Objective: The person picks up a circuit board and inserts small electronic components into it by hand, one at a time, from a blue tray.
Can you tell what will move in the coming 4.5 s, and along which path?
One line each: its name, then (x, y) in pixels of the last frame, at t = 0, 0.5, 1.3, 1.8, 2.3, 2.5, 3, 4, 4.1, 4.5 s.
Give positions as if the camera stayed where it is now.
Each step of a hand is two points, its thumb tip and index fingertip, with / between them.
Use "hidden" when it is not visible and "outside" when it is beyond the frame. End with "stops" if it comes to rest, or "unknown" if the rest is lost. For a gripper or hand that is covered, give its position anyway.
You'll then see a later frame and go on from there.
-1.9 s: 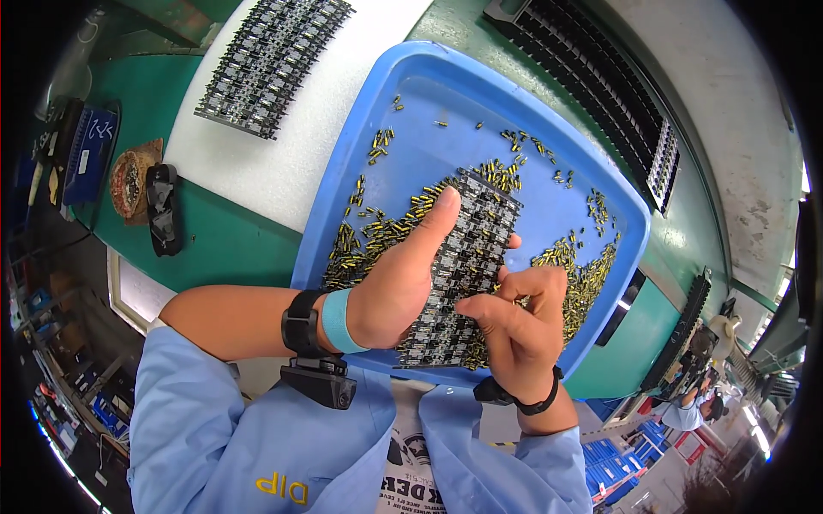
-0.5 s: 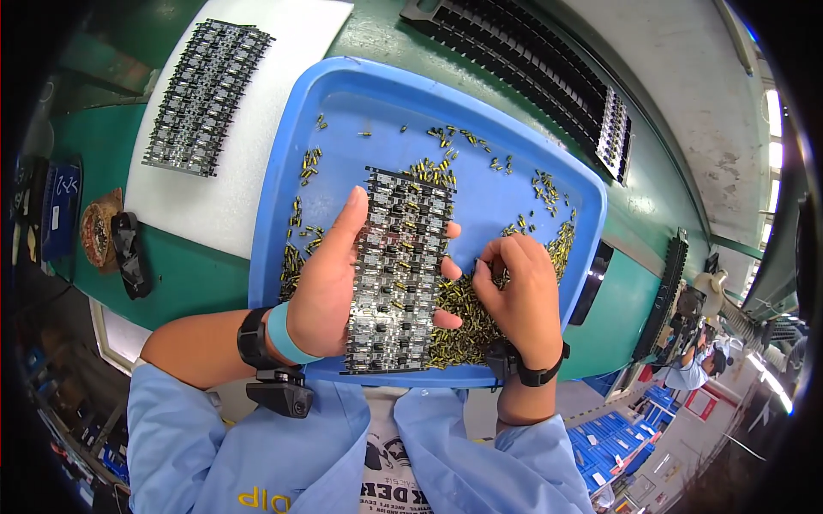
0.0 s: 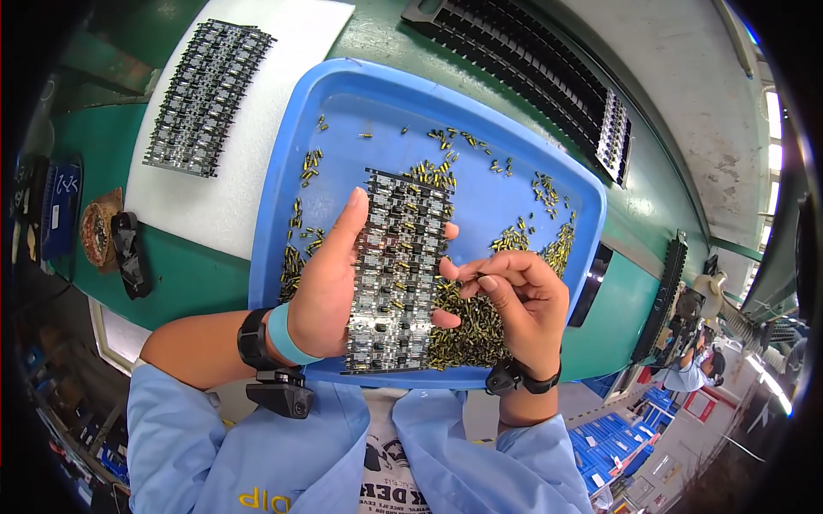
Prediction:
small black and yellow capacitor: (478, 275) (474, 277) (408, 322) (406, 328) hidden hidden hidden hidden hidden hidden
left hand: (349, 189)/(440, 204) (352, 186)/(442, 206) (366, 197)/(444, 209) (368, 197)/(445, 212) (363, 186)/(439, 204) (361, 187)/(438, 204) (352, 183)/(442, 202) stops
right hand: (484, 279)/(482, 268) (472, 284)/(475, 274) (415, 327)/(415, 313) (418, 332)/(411, 324) (414, 344)/(403, 329) (409, 346)/(398, 330) (508, 264)/(520, 249) (480, 294)/(476, 282) (480, 298)/(476, 286) (473, 289)/(471, 276)

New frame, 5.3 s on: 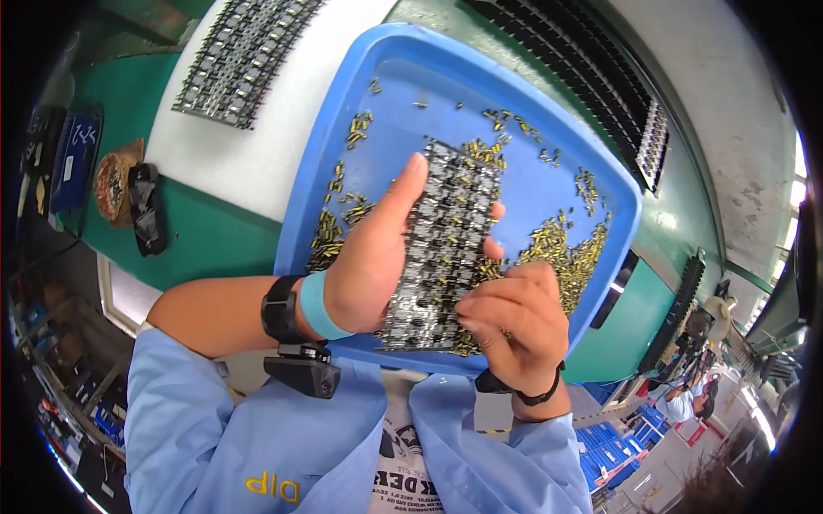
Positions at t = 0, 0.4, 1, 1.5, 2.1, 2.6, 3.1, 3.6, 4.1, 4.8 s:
small black and yellow capacitor: (458, 316) (433, 323) hidden hidden hidden hidden hidden hidden hidden hidden
small black and yellow capacitor: hidden hidden hidden hidden hidden hidden (510, 270) (481, 299) (431, 332) hidden
right hand: (464, 318)/(468, 305) (442, 330)/(442, 317) (442, 331)/(427, 318) (424, 351)/(430, 324) (517, 263)/(526, 251) (507, 270)/(513, 264) (512, 275)/(515, 262) (488, 299)/(495, 290) (440, 327)/(439, 323) (440, 339)/(430, 326)

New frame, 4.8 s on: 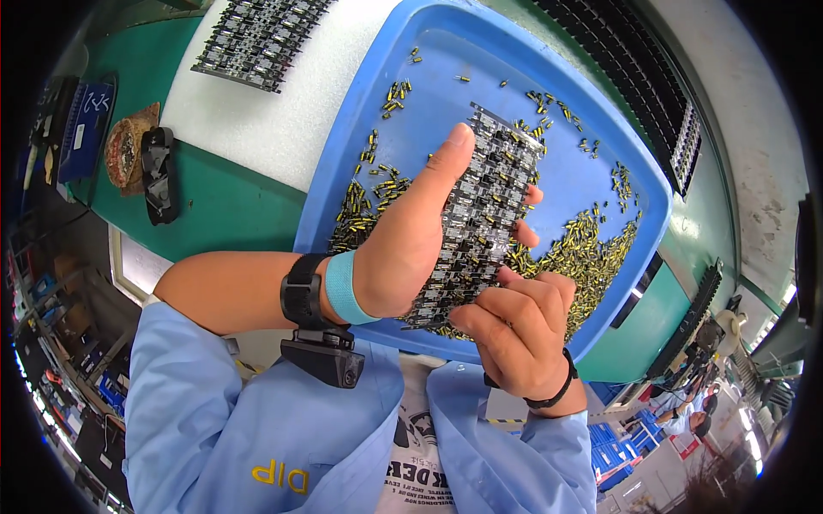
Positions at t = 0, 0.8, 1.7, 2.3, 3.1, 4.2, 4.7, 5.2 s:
black circuit board panel: (477, 221) (467, 219) (495, 405) (532, 332) (487, 287) (478, 292) (484, 299) (478, 305)
small black and yellow capacitor: hidden hidden hidden hidden hidden (550, 235) (543, 238) (538, 248)
left hand: (446, 123)/(526, 162) (430, 107)/(530, 157) (570, 297)/(530, 341) (556, 312)/(571, 256) (473, 164)/(556, 232) (459, 180)/(545, 242) (479, 193)/(549, 253) (488, 212)/(539, 271)
right hand: (466, 326)/(459, 312) (462, 328)/(477, 315) (582, 377)/(573, 366) (553, 254)/(561, 247) (563, 256)/(569, 251) (555, 242)/(554, 234) (545, 246)/(554, 238) (536, 257)/(554, 247)

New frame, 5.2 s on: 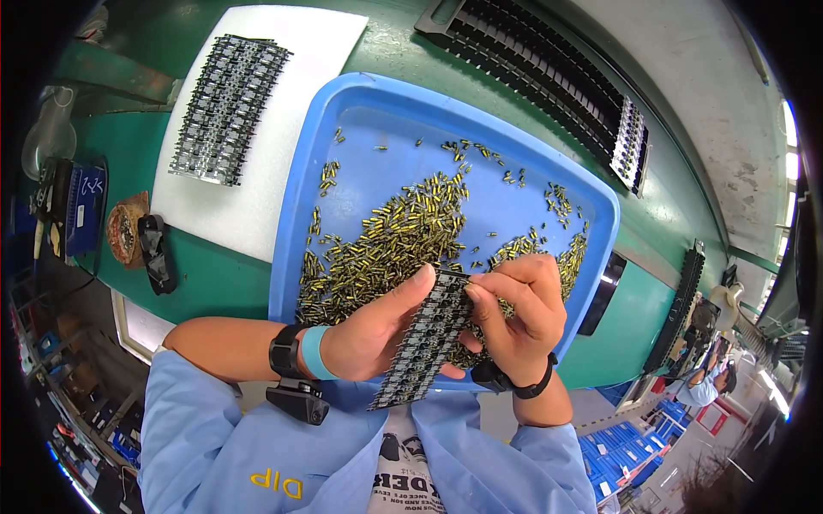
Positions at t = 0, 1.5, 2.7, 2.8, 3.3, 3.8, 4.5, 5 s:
small black and yellow capacitor: hidden hidden hidden hidden (507, 258) (504, 264) (486, 274) (451, 293)
left hand: (418, 259)/(478, 301) (421, 266)/(480, 306) (406, 246)/(483, 286) (405, 247)/(484, 285) (400, 240)/(479, 275) (400, 241)/(477, 275) (397, 241)/(475, 280) (397, 245)/(473, 298)
right hand: (468, 290)/(479, 279) (467, 292)/(468, 284) (505, 265)/(507, 252) (502, 264)/(505, 253) (514, 263)/(517, 258) (507, 268)/(510, 257) (488, 282)/(493, 267) (457, 300)/(459, 286)

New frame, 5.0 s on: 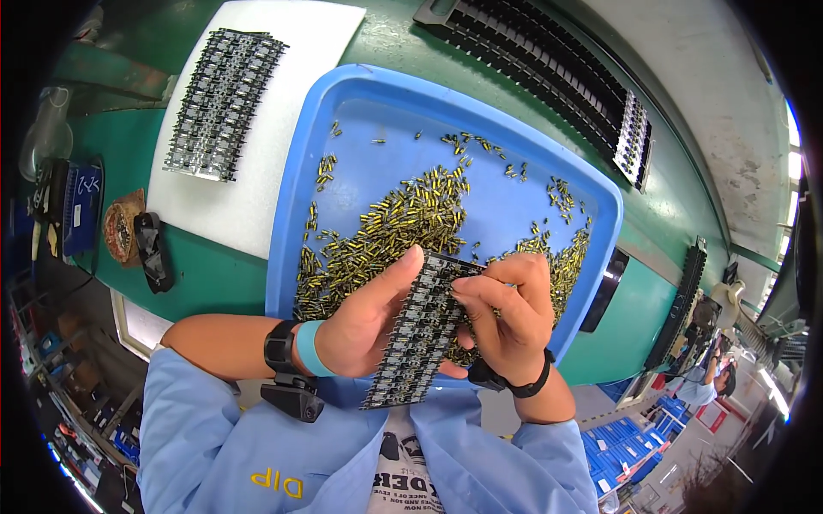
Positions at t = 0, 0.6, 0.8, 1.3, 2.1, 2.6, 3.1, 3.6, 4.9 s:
small black and yellow capacitor: hidden hidden hidden hidden (478, 265) (465, 297) (463, 300) (452, 308) hidden
left hand: (396, 240)/(474, 295) (411, 244)/(477, 300) (403, 241)/(475, 296) (378, 230)/(463, 279) (384, 212)/(481, 249) (397, 232)/(479, 280) (398, 236)/(480, 286) (404, 248)/(476, 294) (422, 242)/(477, 303)
right hand: (457, 297)/(459, 283) (462, 303)/(453, 288) (461, 313)/(450, 295) (441, 316)/(441, 289) (485, 283)/(486, 278) (466, 302)/(474, 289) (460, 307)/(469, 292) (456, 311)/(462, 299) (470, 319)/(459, 303)

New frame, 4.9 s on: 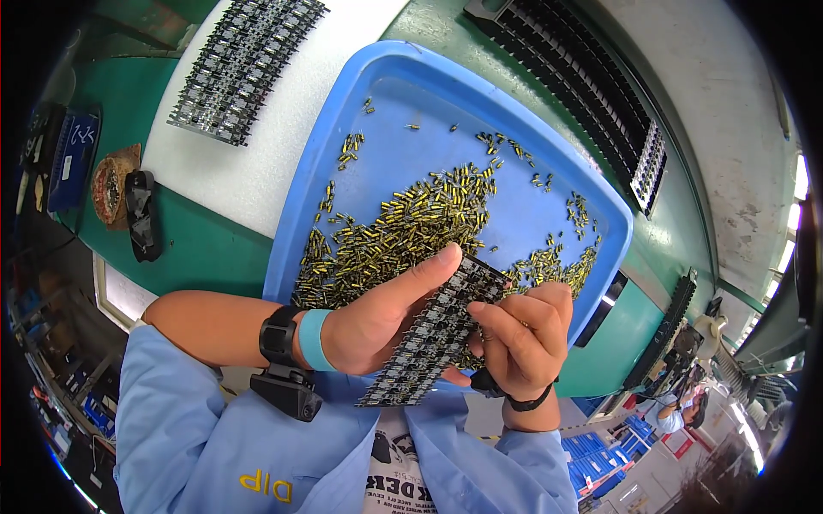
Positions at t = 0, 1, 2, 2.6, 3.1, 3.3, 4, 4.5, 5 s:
black circuit board panel: (432, 333) hidden (431, 324) (425, 296) (421, 294) (422, 291) (424, 297) (424, 308) (425, 314)
small black and yellow capacitor: hidden hidden hidden hidden hidden (509, 270) (498, 277) (462, 298) hidden
right hand: (480, 324)/(475, 308) (479, 328)/(472, 307) (463, 343)/(470, 309) (505, 286)/(515, 279) (496, 283)/(500, 276) (508, 282)/(515, 274) (499, 285)/(505, 272) (472, 296)/(473, 288) (465, 300)/(460, 297)

